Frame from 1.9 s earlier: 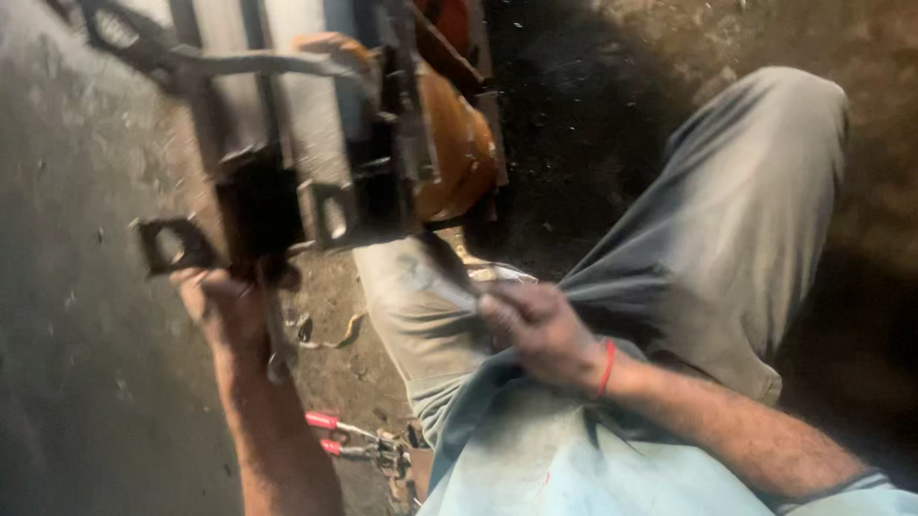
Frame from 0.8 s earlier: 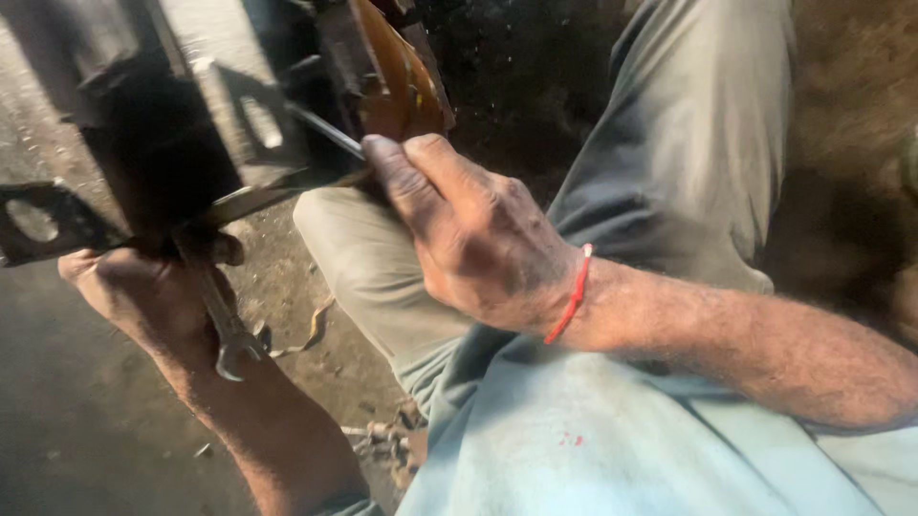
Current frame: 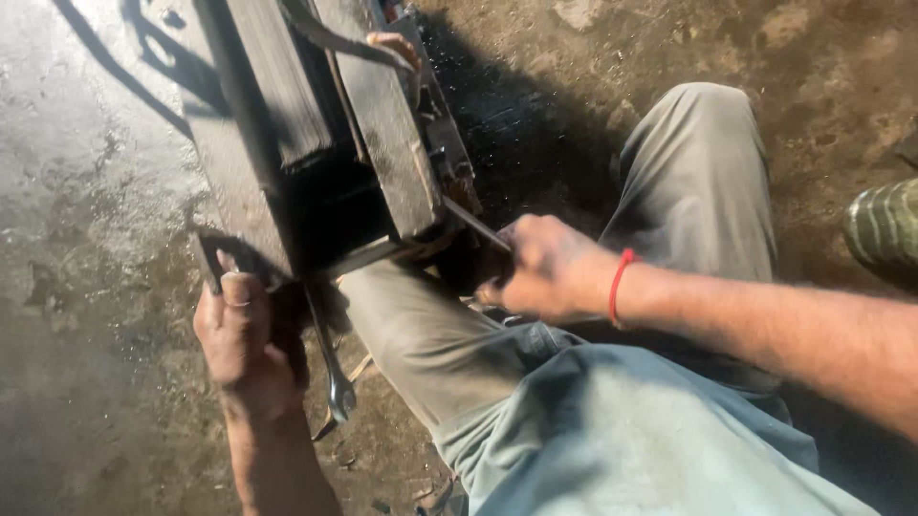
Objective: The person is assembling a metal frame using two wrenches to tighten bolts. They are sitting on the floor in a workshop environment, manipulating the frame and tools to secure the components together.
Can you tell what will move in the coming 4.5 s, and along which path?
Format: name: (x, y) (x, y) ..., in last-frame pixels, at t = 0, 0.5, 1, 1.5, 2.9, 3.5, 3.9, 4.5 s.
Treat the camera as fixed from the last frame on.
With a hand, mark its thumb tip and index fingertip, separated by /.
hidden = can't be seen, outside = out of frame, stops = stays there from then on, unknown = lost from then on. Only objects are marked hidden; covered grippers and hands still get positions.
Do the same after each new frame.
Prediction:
silver open-ended wrench: (495, 239) (483, 217) (568, 256) (529, 226) hidden (529, 274) (493, 274) (442, 318)
silver open-ended wrench: (323, 341) (321, 373) (337, 339) (344, 344) (328, 435) (347, 366) (359, 347) (336, 377)
left hand: (249, 279)/(268, 271) (256, 295)/(269, 305) (280, 256)/(290, 262) (280, 282)/(306, 266) (296, 299)/(306, 286) (300, 259)/(314, 278) (299, 271)/(337, 273) (269, 305)/(294, 276)
right hand: (489, 290)/(503, 273) (486, 251)/(497, 234) (590, 271)/(578, 241) (553, 256)/(540, 217) (546, 305)/(530, 280) (553, 297)/(558, 298) (508, 300)/(490, 320) (461, 355)/(446, 363)

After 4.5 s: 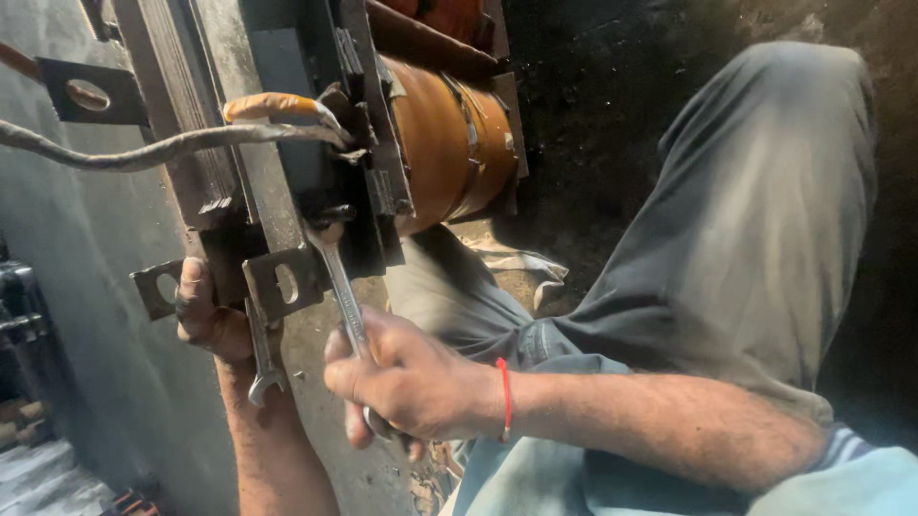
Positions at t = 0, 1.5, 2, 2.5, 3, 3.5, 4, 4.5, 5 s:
silver open-ended wrench: (351, 318) (470, 263) (496, 273) (545, 276) (454, 343) (431, 381) (496, 388) (460, 371) (408, 364)
silver open-ended wrench: (260, 337) (282, 345) (259, 355) (322, 387) (322, 361) (340, 362) (316, 368) (259, 392) (293, 359)
left hand: (186, 264)/(234, 223) (222, 254)/(261, 265) (204, 258)/(247, 269) (269, 269)/(284, 270) (262, 288)/(300, 278) (277, 302)/(314, 276) (247, 291)/(283, 295) (183, 299)/(220, 295) (226, 258)/(276, 262)
right hand: (343, 377)/(347, 366) (482, 332)/(511, 292) (511, 337)/(517, 287) (555, 306)/(581, 280) (450, 380)/(453, 383) (426, 395)/(420, 421) (503, 428)/(495, 394) (488, 430)/(463, 341) (409, 383)/(435, 386)

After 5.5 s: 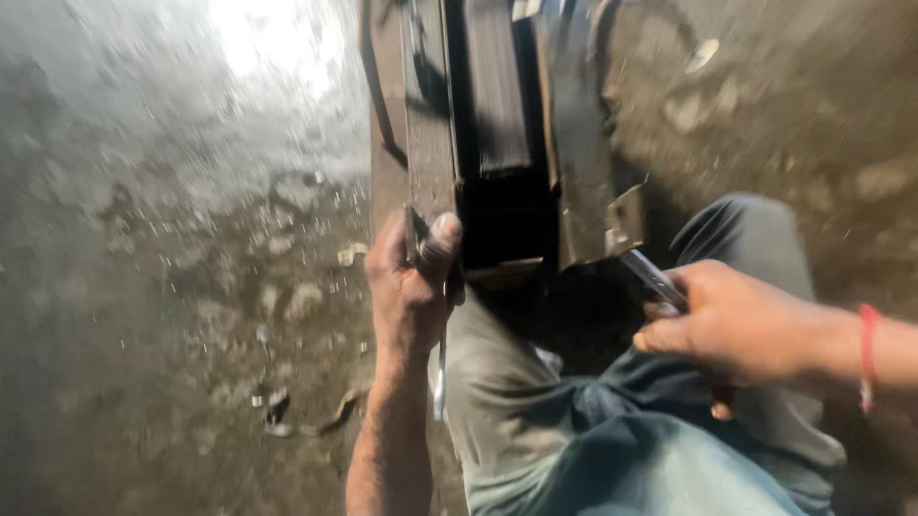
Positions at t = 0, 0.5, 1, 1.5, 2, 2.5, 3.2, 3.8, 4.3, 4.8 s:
silver open-ended wrench: (663, 287) (642, 263) (736, 234) (714, 223) (736, 257) (753, 285) (811, 208) (763, 209) (701, 208) (755, 218)
silver open-ended wrench: (442, 355) (486, 355) (507, 332) (515, 355) (532, 368) (506, 346) (522, 346) (516, 344) (519, 343) (515, 333)
left hand: (446, 221)/(439, 249) (482, 222)/(473, 243) (493, 214)/(497, 237) (514, 222)/(505, 226) (535, 225)/(513, 262) (512, 215)/(506, 238) (537, 218)/(514, 192) (525, 214)/(512, 202) (534, 213)/(521, 241) (520, 204)/(515, 234)
right hand: (636, 340)/(657, 328) (637, 296)/(653, 278) (752, 247)/(725, 258) (712, 254)/(735, 265) (679, 270)/(680, 240) (779, 268)/(765, 282) (841, 226)/(820, 197) (784, 217)/(749, 189) (701, 247)/(695, 213) (774, 232)/(733, 208)

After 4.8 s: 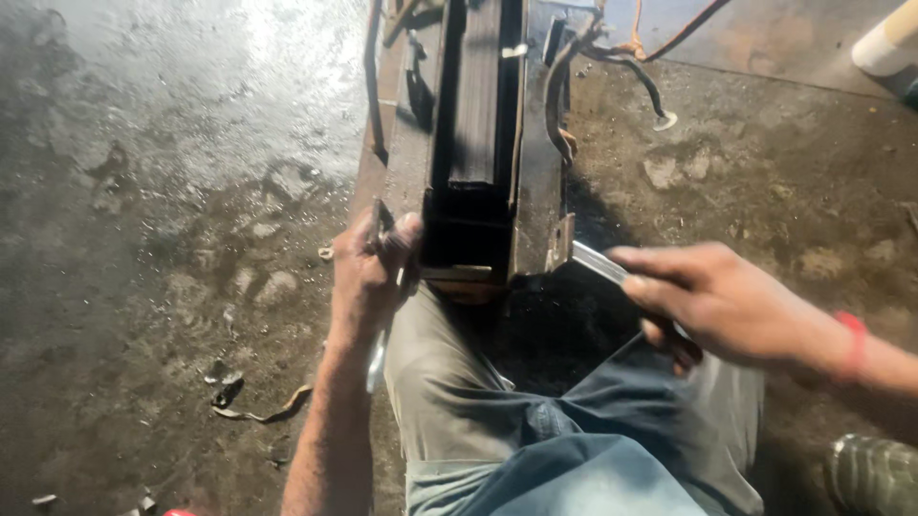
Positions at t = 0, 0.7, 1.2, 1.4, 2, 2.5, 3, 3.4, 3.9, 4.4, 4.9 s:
silver open-ended wrench: (617, 274) (591, 262) (618, 276) (605, 240) (616, 299) (633, 246) (600, 298) (627, 271) (631, 226) (607, 279) (646, 252)
left hand: (410, 217)/(407, 245) (415, 224)/(407, 247) (410, 210)/(404, 232) (406, 214)/(407, 234) (416, 215)/(415, 225) (414, 223)/(412, 202) (410, 207)/(409, 225) (412, 215)/(415, 218) (410, 222)/(412, 228) (410, 220)/(408, 243) (410, 217)/(410, 223)
right hand: (625, 288)/(606, 262) (583, 296)/(576, 270) (637, 296)/(618, 268) (611, 254)/(596, 238) (626, 320)/(617, 287) (636, 252)/(640, 234) (602, 334)/(598, 299) (650, 265)/(625, 258) (634, 220)/(612, 222) (598, 303)/(590, 283) (670, 265)/(656, 252)

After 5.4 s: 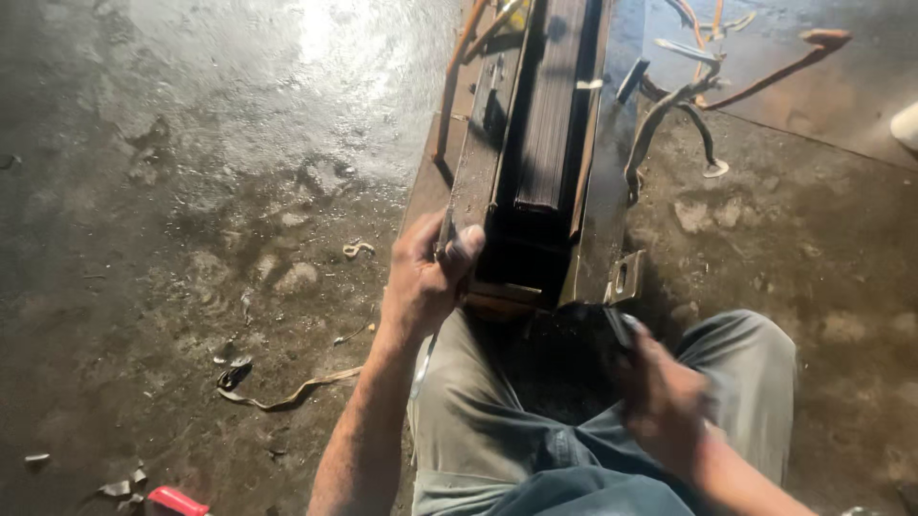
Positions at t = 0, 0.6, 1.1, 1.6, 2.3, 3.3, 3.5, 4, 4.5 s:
silver open-ended wrench: (620, 330) (697, 303) (625, 320) (689, 333) hidden hidden (635, 334) (701, 286) (628, 336)
left hand: (477, 228)/(468, 219) (475, 223)/(471, 209) (475, 218)/(470, 228) (480, 224)/(474, 226) (480, 230)/(474, 231) (478, 228)/(478, 227) (477, 222)/(469, 235) (485, 226)/(480, 205) (475, 230)/(469, 222)
right hand: (612, 334)/(623, 286) (722, 316)/(702, 301) (621, 339)/(631, 298) (717, 373)/(702, 339) (615, 320)/(618, 303) (608, 313)/(610, 303) (643, 363)/(645, 327) (709, 299)/(690, 285) (624, 373)/(623, 342)

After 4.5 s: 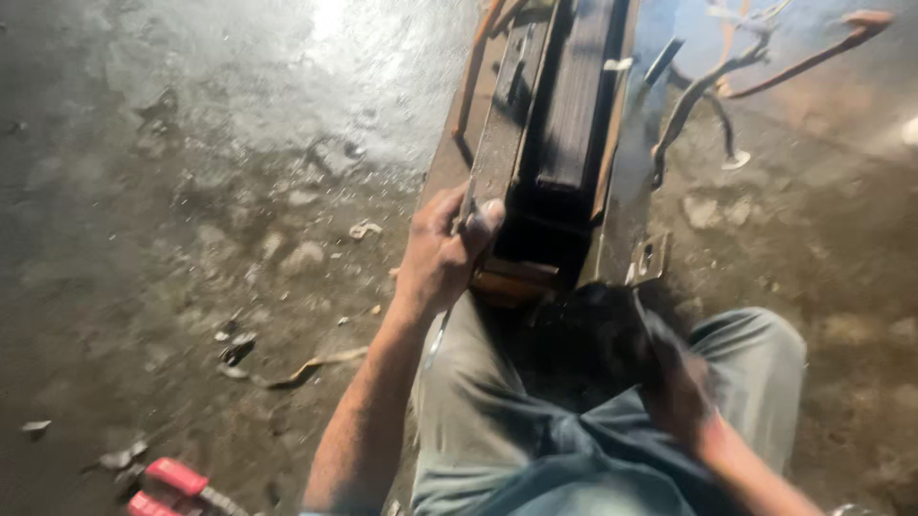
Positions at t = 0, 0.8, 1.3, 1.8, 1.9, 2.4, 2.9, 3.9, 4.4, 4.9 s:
silver open-ended wrench: (645, 324) (633, 312) (695, 349) (667, 310) (629, 323) (605, 247) (624, 313) (665, 299) (614, 248) (632, 242)
silver open-ended wrench: (439, 333) (444, 321) (431, 332) (428, 329) (426, 336) (415, 322) (419, 326) (497, 303) (482, 288) (454, 270)
left hand: (500, 207)/(492, 198) (500, 197)/(494, 203) (491, 216)/(488, 200) (485, 207)/(484, 191) (488, 207)/(484, 188) (471, 198)/(459, 228) (468, 210)/(459, 239) (519, 193)/(500, 238) (502, 184)/(494, 215) (465, 168)/(471, 201)
right hand: (639, 361)/(640, 330) (635, 333)/(630, 306) (721, 380)/(699, 344) (679, 353)/(661, 283) (632, 365)/(637, 317) (630, 268)/(640, 245) (642, 337)/(661, 320) (673, 333)/(695, 287) (619, 275)/(633, 255) (650, 271)/(665, 257)

